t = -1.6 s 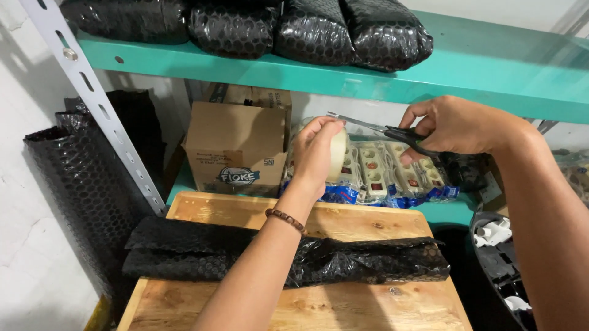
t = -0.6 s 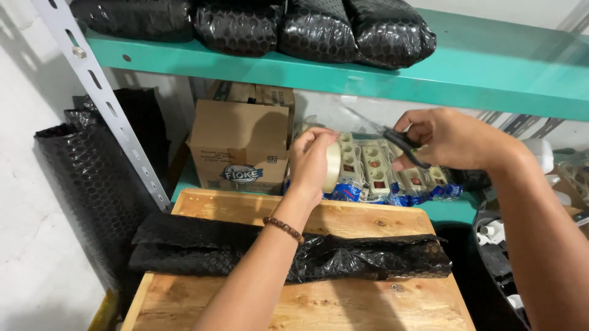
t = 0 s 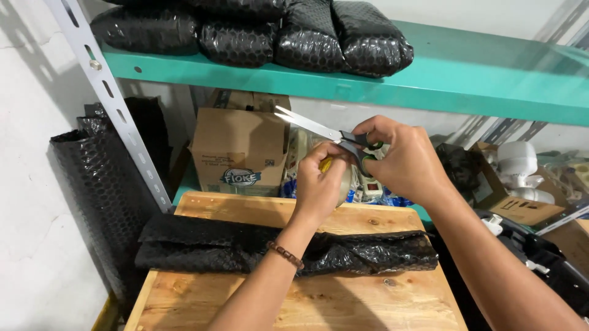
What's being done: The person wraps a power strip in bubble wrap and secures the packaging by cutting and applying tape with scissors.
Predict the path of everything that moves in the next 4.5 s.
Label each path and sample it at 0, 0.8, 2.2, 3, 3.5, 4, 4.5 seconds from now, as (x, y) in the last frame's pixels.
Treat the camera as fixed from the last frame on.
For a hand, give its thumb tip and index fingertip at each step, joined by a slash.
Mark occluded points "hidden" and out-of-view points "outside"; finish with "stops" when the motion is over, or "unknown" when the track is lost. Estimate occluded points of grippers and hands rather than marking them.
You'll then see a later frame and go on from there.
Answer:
roll of clear tape: (337, 181) (339, 175) (310, 146) (305, 145) (304, 148) (304, 167) (344, 183)
black and green scissors: (341, 138) (358, 114) (317, 70) (366, 124) (356, 124) (346, 136) (353, 140)
left hand: (343, 160)/(351, 159) (363, 193)/(341, 152) (317, 133)/(314, 117) (310, 119)/(318, 117) (306, 117)/(316, 123) (308, 143)/(315, 142) (353, 166)/(361, 165)
right hand: (370, 160)/(353, 132) (378, 148)/(368, 117) (322, 87)/(338, 63) (373, 156)/(380, 124) (361, 154)/(371, 134) (357, 164)/(360, 155) (373, 167)/(366, 141)

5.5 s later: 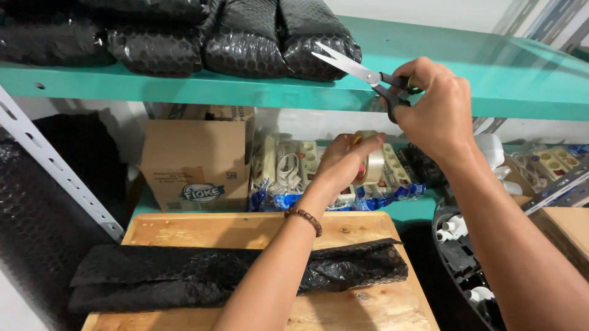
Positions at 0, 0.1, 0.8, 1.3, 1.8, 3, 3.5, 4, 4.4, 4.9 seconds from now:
roll of clear tape: (368, 158) (369, 157) (368, 151) (366, 160) (362, 163) (346, 188) (306, 229) (295, 293) (297, 315) (314, 277)
black and green scissors: (376, 80) (376, 78) (391, 89) (447, 141) (427, 140) (396, 168) (344, 201) (337, 258) (338, 285) (386, 221)
left hand: (382, 133)/(375, 148) (384, 134)/(378, 151) (382, 135)/(371, 121) (376, 133)/(377, 134) (374, 137)/(375, 141) (353, 166)/(360, 163) (316, 203)/(321, 199) (306, 259)/(315, 256) (313, 282)/(321, 279) (326, 251)/(332, 245)
right hand: (398, 104)/(398, 82) (397, 101)/(397, 80) (388, 125)/(409, 88) (456, 177)/(456, 154) (435, 174)/(434, 156) (407, 202)/(402, 184) (342, 246)/(365, 207) (348, 307)/(367, 271) outside/(345, 299) (396, 257)/(388, 227)

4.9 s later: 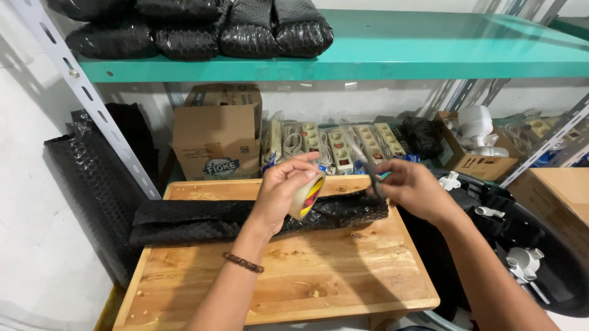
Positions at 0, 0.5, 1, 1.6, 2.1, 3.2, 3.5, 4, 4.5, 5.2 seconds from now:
roll of clear tape: (307, 195) (343, 186) (361, 183) (365, 184) (365, 166) (365, 110) stops
black and green scissors: (368, 165) (376, 191) (382, 211) stops
left hand: (315, 174)/(320, 173) (352, 163)/(357, 160) (372, 159)/(376, 155) (371, 163)/(376, 156) (381, 173)/(361, 139) (370, 100)/(364, 93) (371, 102)/(362, 93) (345, 129)/(329, 114) (263, 201)/(259, 193) (244, 229)/(232, 208)
right hand: (376, 192)/(371, 171) (383, 217)/(389, 205) (380, 153)/(377, 147) (375, 152)/(371, 150) (378, 135)/(378, 128) (374, 64)/(379, 66) (371, 66)/(401, 57) (357, 100)/(374, 101) (288, 199)/(286, 193) (316, 239)/(301, 203)

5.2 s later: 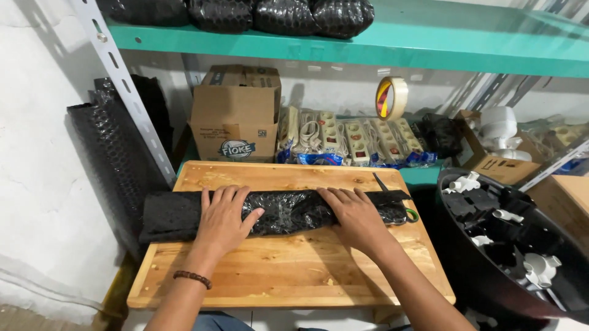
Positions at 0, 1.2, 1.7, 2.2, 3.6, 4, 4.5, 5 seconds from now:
long black bubble-wrapped package: (274, 212) (258, 211) stops
left hand: (260, 212)/(249, 190) (316, 207)/(320, 191) (328, 200)/(330, 192) (336, 214)/(336, 211) (331, 203)/(334, 188) (330, 200)/(331, 183) (331, 201)/(336, 189) (328, 211)/(342, 208)
right hand: (332, 227)/(319, 190) (370, 206)/(382, 197) (375, 196)/(381, 198) (358, 201)/(358, 205) (374, 196)/(398, 207) (374, 194)/(399, 204) (350, 203)/(366, 201) (365, 204)/(370, 203)

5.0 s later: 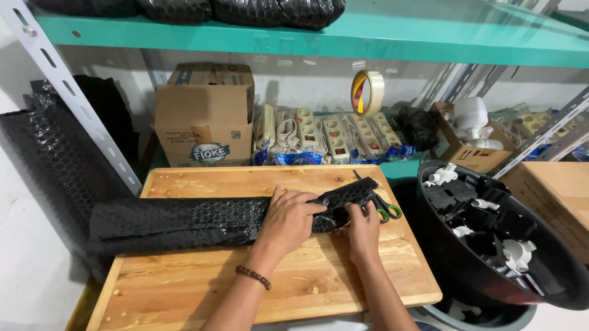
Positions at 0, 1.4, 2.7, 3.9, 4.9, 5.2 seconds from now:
long black bubble-wrapped package: (236, 222) (239, 231) (224, 246) (210, 244) (212, 242) (215, 235)
left hand: (309, 215)/(324, 210) (327, 232)/(326, 197) (313, 234)/(320, 235) (302, 255)/(270, 182) (273, 194)/(278, 186) (271, 190)/(278, 180)
right hand: (347, 204)/(352, 203) (343, 203)/(352, 193) (329, 200)/(329, 191) (309, 233)/(289, 210) (284, 214)/(289, 183) (277, 241)/(282, 191)

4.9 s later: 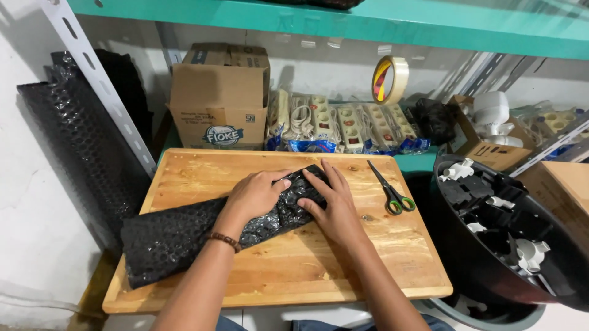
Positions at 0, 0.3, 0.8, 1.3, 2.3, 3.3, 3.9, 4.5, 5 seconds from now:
long black bubble-wrapped package: (225, 225) (228, 219) (228, 211) (228, 208) (230, 209) (234, 207) (234, 206) (232, 210) (232, 211)
strip of clear tape: (335, 36) (335, 36) (335, 36) (335, 36) (335, 36) (338, 38) (340, 31) (289, 189) (289, 191)
left hand: (288, 181)/(293, 173) (286, 177)/(293, 167) (280, 171)/(289, 164) (291, 213)/(283, 179) (288, 207)/(295, 188) (285, 205)/(291, 190) stops
right hand: (298, 202)/(304, 171) (289, 228)/(297, 178) (301, 216)/(288, 187) (297, 209)/(286, 184) (292, 205)/(292, 191) (345, 39)/(346, 42) (344, 37)/(344, 49) (294, 195)/(295, 202) (294, 193)/(296, 204)

